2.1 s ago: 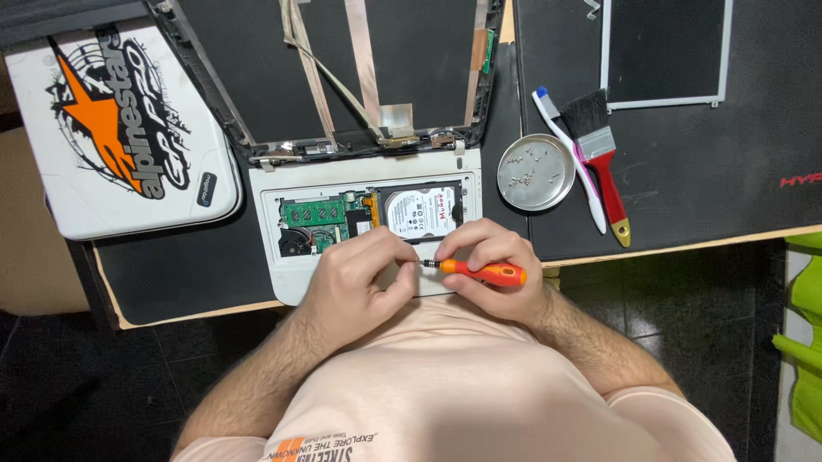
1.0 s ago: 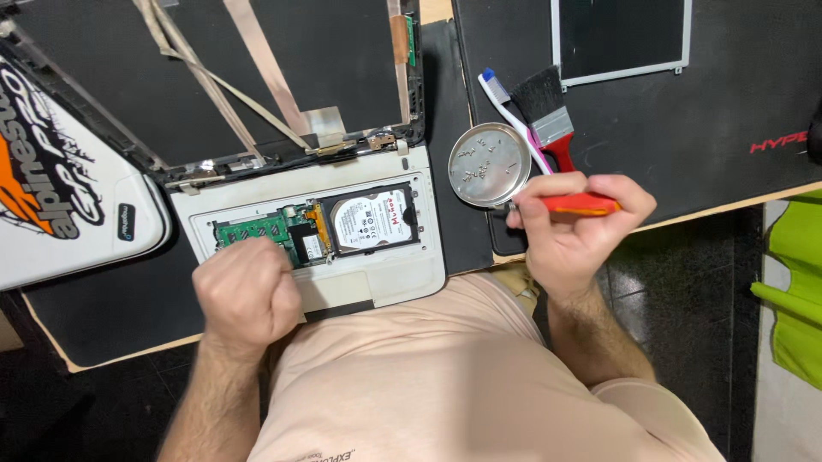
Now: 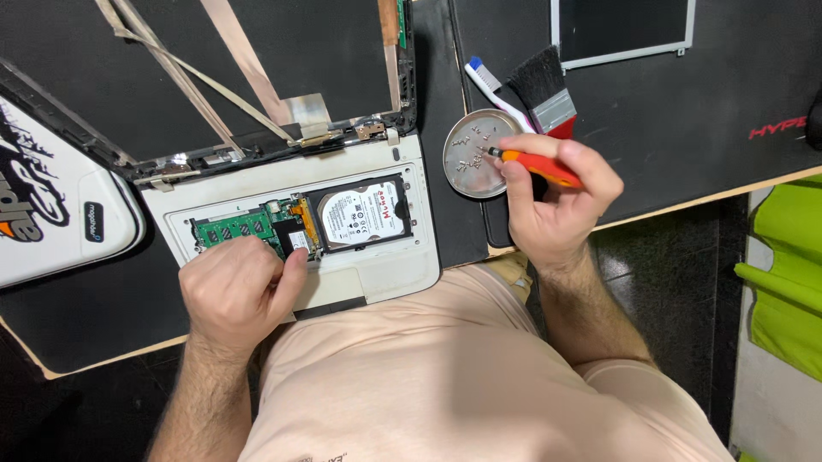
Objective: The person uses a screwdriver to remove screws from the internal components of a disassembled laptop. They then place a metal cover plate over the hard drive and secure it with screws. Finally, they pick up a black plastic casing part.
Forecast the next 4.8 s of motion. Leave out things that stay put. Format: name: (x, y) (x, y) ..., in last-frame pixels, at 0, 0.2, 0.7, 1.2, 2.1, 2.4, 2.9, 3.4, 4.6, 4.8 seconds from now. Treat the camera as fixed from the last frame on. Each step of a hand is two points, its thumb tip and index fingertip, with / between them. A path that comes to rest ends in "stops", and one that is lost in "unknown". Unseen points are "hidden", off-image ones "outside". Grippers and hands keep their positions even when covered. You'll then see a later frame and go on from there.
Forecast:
red and orange screwdriver: (533, 164) (537, 167) (540, 165) (538, 170) (536, 167) (533, 167) (534, 170) (543, 166) (319, 173) (311, 174)
left hand: (296, 246)/(270, 290) (297, 246)/(270, 288) (298, 244)/(273, 287) (297, 244)/(272, 287) (299, 244)/(274, 285) (303, 244)/(275, 286) (305, 244)/(277, 284) (307, 246)/(278, 286) (311, 252)/(290, 246) (311, 242)/(287, 248)
right hand: (509, 159)/(569, 142) (515, 161)/(566, 148) (517, 162)/(559, 158) (521, 166)/(562, 161) (518, 161)/(555, 151) (514, 161)/(547, 152) (517, 162)/(553, 154) (523, 161)/(565, 150) (309, 178)/(319, 144) (303, 179)/(310, 148)

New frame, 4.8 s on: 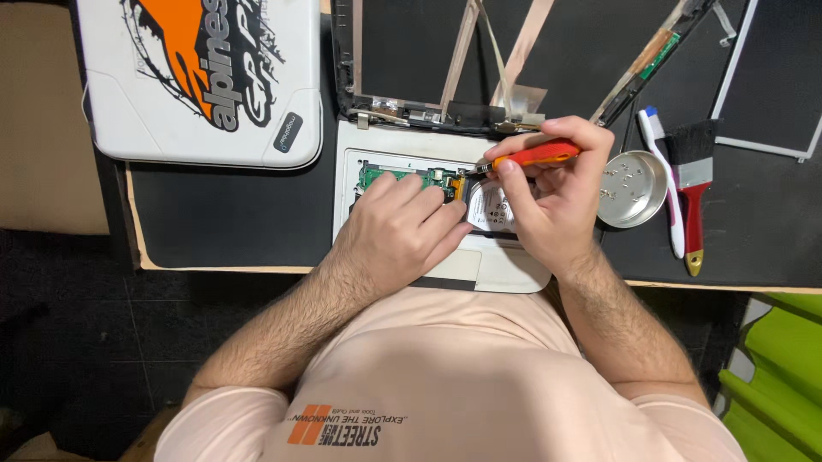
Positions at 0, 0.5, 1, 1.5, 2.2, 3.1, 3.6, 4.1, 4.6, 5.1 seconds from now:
red and orange screwdriver: (524, 157) (519, 157) (522, 173) (523, 189) (529, 190) (505, 180) stops
left hand: (473, 217)/(449, 216) (469, 215)/(461, 193) (463, 203)/(450, 186) (454, 195)/(451, 192) (462, 203)/(450, 185) (468, 215)/(462, 198) (474, 220)/(466, 187) stops
right hand: (506, 159)/(544, 135) (503, 160)/(542, 136) (500, 175)/(551, 150) (505, 193)/(554, 173) (511, 192)/(562, 176) (486, 176)/(520, 166) (486, 176)/(519, 168) (484, 180)/(518, 175) (487, 179)/(523, 177) (481, 174)/(515, 171)

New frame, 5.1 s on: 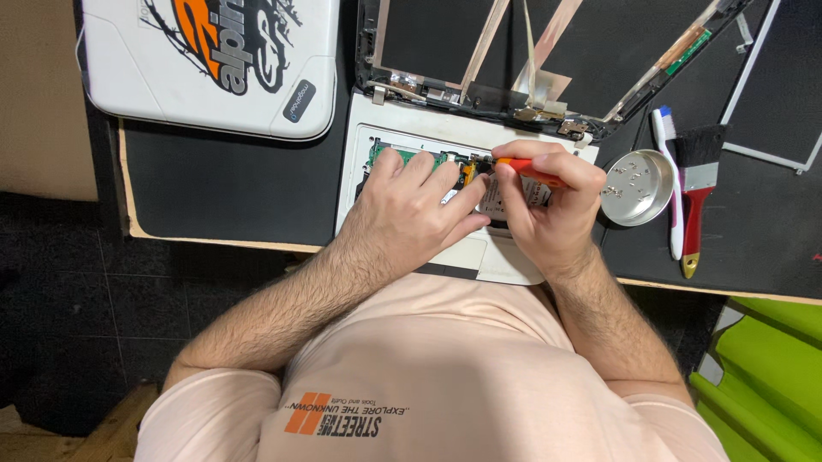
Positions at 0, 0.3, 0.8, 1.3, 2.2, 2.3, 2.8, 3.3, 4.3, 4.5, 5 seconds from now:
red and orange screwdriver: (520, 167) (511, 162) (511, 163) (502, 157) (500, 151) (494, 155) (504, 158) (504, 151) (508, 154) (529, 152) (540, 146)
left hand: (487, 213)/(484, 177) (490, 231)/(476, 199) (487, 224)/(472, 203) (484, 221)/(465, 211) (479, 157)/(485, 148) (470, 159)/(482, 152) (493, 164)/(492, 160) (511, 163)/(512, 142) (493, 161)/(488, 162) (477, 162)/(487, 135) (489, 240)/(462, 172)
right hand: (497, 161)/(535, 159) (489, 151)/(524, 138) (487, 159)/(529, 148) (480, 161)/(516, 141) (507, 159)/(513, 146) (497, 162)/(503, 158) (493, 167)/(518, 152) (502, 150)/(523, 140) (497, 153)/(518, 149) (503, 150)/(536, 124) (519, 147)/(565, 118)

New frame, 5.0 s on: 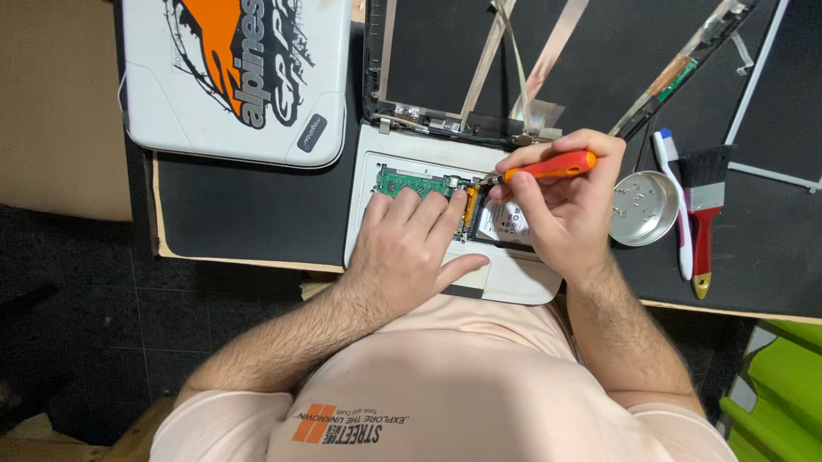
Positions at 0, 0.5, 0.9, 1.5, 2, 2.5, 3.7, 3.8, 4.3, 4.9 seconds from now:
red and orange screwdriver: (537, 171) (524, 175) (519, 177) (518, 183) stops
right hand: (517, 171)/(560, 144) (505, 177)/(545, 149) (502, 176)/(537, 154) (500, 184)/(540, 164) (501, 183)/(536, 167) (497, 183)/(531, 173) stops

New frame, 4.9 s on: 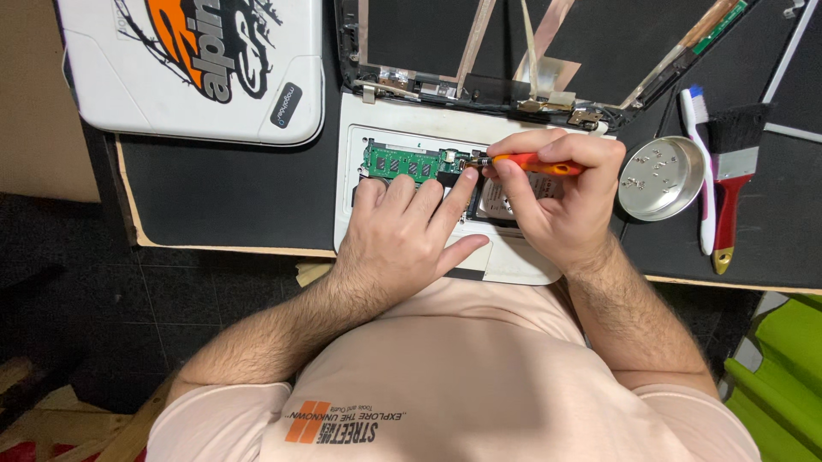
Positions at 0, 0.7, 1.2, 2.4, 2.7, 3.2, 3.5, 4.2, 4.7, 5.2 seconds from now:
red and orange screwdriver: (523, 162) (521, 163) (518, 167) (516, 167) (515, 167) (597, 206) (592, 250) (595, 245) (598, 241) (616, 271)
left hand: (486, 235)/(472, 171) (487, 235)/(475, 172) (488, 234)/(472, 177) (486, 235)/(476, 180) (488, 233)/(465, 171) (475, 227)/(463, 180) (473, 230)/(464, 224) outside outside (555, 251)/(524, 249)
right hand: (497, 159)/(540, 154) (497, 155)/(539, 151) (493, 163)/(536, 160) (494, 162)/(533, 161) (489, 166)/(530, 166) (548, 204)/(634, 151) (568, 251)/(582, 216) (572, 242)/(596, 214) (572, 240)/(595, 214) (591, 269)/(620, 243)

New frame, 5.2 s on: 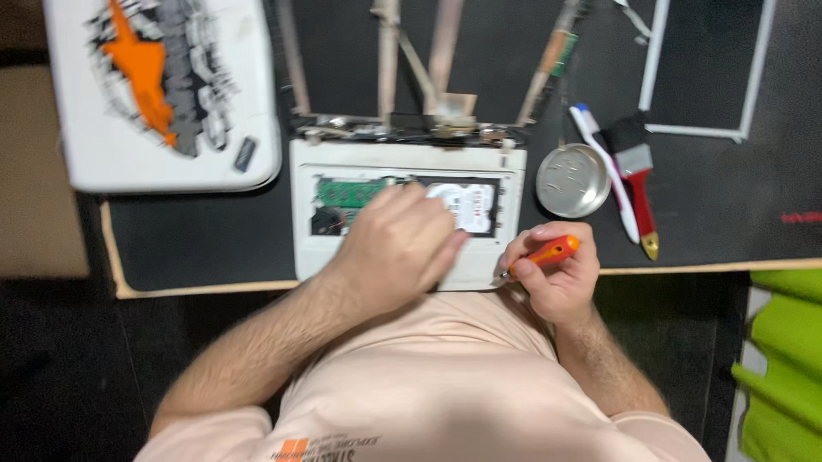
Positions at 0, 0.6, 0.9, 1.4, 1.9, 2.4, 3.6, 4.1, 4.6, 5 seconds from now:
red and orange screwdriver: (541, 258) (626, 171) (616, 172) (631, 175) (579, 195) (522, 204) (594, 225) (554, 233) (546, 236) (570, 222)
left hand: (466, 238)/(446, 243) (458, 231)/(458, 211) (457, 230)/(457, 212) (456, 235)/(450, 222) (448, 221)/(446, 210) (455, 214)/(451, 207) (533, 227)/(530, 221) (493, 226)/(482, 224) (494, 224)/(480, 221) (494, 245)/(479, 228)
right hand: (519, 260)/(539, 234) (601, 166)/(664, 145) (591, 165)/(642, 148) (615, 169)/(666, 159) (562, 197)/(621, 166) (512, 207)/(558, 173) (585, 225)/(633, 206) (539, 235)/(595, 209) (530, 236)/(585, 215) (553, 226)/(624, 204)

